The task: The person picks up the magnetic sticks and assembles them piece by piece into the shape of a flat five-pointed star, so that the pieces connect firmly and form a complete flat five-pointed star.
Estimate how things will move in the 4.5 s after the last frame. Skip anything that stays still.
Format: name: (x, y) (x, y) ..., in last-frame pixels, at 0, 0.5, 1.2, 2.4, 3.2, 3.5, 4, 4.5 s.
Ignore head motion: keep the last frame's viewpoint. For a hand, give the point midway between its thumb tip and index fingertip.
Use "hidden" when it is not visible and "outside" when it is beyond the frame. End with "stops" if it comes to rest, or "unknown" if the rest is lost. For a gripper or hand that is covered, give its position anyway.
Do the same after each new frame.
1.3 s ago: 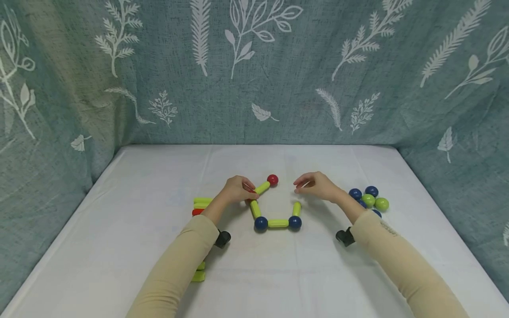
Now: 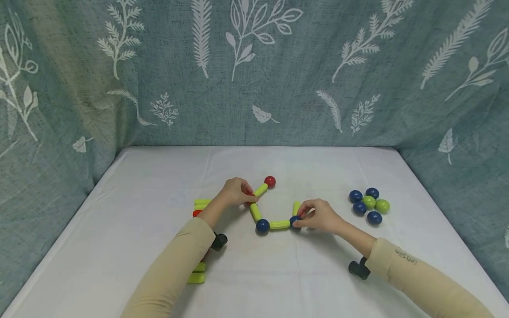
red magnetic ball: (270, 182) (257, 183) (246, 192) (245, 194) (245, 194) (245, 194) (245, 194) (251, 196)
lime green magnetic stick: (204, 202) (204, 202) (204, 202) (207, 201) (218, 186) (244, 178) (257, 184) (262, 186)
left hand: (245, 196) (240, 205) (246, 217) (198, 197) (210, 184) (234, 178) (247, 182) (252, 185)
right hand: (286, 219) (289, 206) (286, 192) (286, 190) unknown

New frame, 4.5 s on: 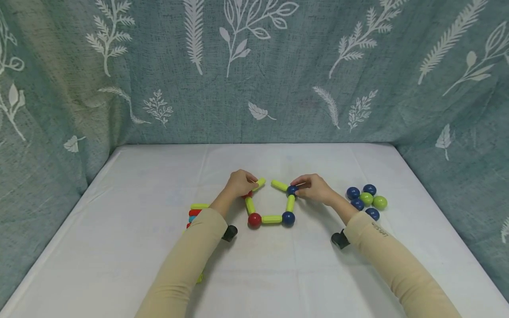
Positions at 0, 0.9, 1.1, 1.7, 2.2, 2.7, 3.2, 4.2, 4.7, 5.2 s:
dark blue magnetic ball: (369, 190) (369, 190) (369, 190) (369, 190) (369, 190) (369, 189) (357, 175) (280, 173) (269, 176) (267, 177)
right hand: (283, 188) (295, 181) (309, 179) (354, 176) (356, 183) (355, 185) (343, 171) (268, 170) (257, 173) (268, 177)

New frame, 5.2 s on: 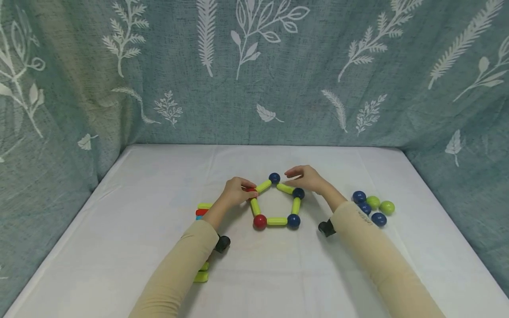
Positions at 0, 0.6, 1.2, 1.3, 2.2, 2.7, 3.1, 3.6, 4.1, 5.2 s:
red magnetic ball: (251, 192) (251, 193) (247, 200) (247, 201) (247, 208) stops
lime green magnetic stick: (263, 186) (263, 187) (257, 192) (256, 193) (254, 197) stops
dark blue magnetic ball: (274, 178) (273, 179) (265, 182) (263, 183) stops
lime green magnetic stick: (204, 206) (204, 206) (204, 206) (204, 206) (204, 206) (204, 206) (204, 206) (204, 206) (208, 207) (261, 170)
left hand: (247, 189) (247, 190) (243, 197) (242, 198) (241, 203) (241, 203) (240, 202) (202, 196) (197, 203) (249, 170)
right hand: (275, 179) (288, 191) (283, 185) (282, 184) (280, 182) (288, 200) (288, 206) stops

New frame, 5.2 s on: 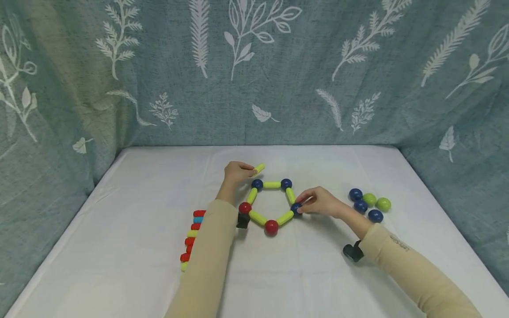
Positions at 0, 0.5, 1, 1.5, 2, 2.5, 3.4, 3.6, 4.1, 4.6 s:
red magnetic ball: (245, 208) (245, 208) (245, 208) (245, 208) (245, 208) (245, 212) (259, 229) stops
lime green magnetic stick: (252, 196) (252, 196) (252, 196) (252, 196) (252, 196) (250, 199) (253, 212) stops
dark blue magnetic ball: (257, 185) (257, 185) (257, 185) (257, 185) (257, 185) (255, 186) (249, 200) stops
lime green magnetic stick: (258, 170) (265, 174) (264, 175) (265, 176) (264, 176) (263, 177) (247, 187) stops
left hand: (245, 170) (253, 175) (252, 176) (251, 176) (235, 201) (237, 209) (249, 228) (249, 228) (250, 227) (252, 231)
right hand: (286, 205) (286, 205) (286, 205) (286, 205) (285, 206) (285, 205) (287, 195) stops

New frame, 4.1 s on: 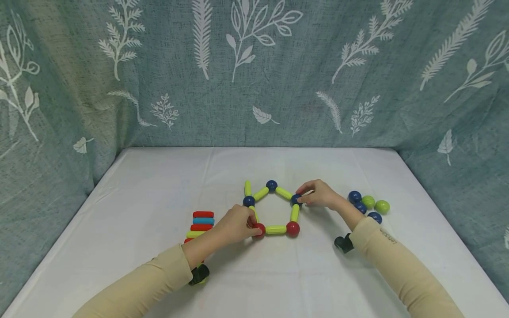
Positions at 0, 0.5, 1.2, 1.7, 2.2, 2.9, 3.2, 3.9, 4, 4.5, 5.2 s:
red magnetic ball: (259, 231) (262, 233) (272, 239) stops
lime green magnetic stick: (254, 212) (255, 215) hidden hidden (261, 229) stops
dark blue magnetic ball: (249, 202) (248, 205) (247, 214) (247, 217) stops
lime green magnetic stick: (247, 188) (247, 191) (239, 203) (237, 208) stops
red magnetic stick: (204, 215) (204, 215) (204, 215) (204, 215) (204, 214) (204, 214) (205, 207) (238, 194) (240, 194) stops
left hand: (250, 228) (252, 232) (260, 239) (265, 239) (220, 207) (192, 212) (193, 205) (224, 193) (225, 193) (228, 193) (238, 213)
right hand: (287, 196) (286, 195) (280, 191) (277, 188) stops

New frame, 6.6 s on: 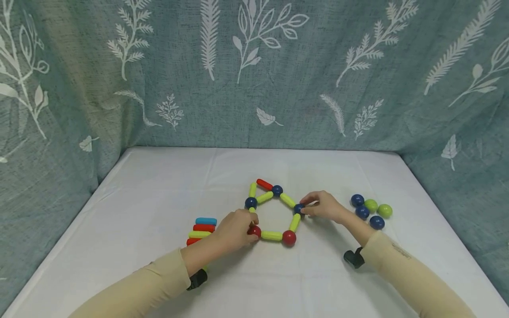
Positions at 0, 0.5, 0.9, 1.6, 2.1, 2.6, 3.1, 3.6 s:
red magnetic ball: (254, 232) (246, 221) stops
dark blue magnetic ball: (251, 203) (258, 195) stops
lime green magnetic stick: (253, 190) (266, 184) stops
red magnetic stick: (264, 185) (280, 184) stops
left hand: (248, 231) (239, 219) stops
right hand: (290, 206) (290, 218) (289, 219) (309, 207) (360, 198) (371, 204) stops

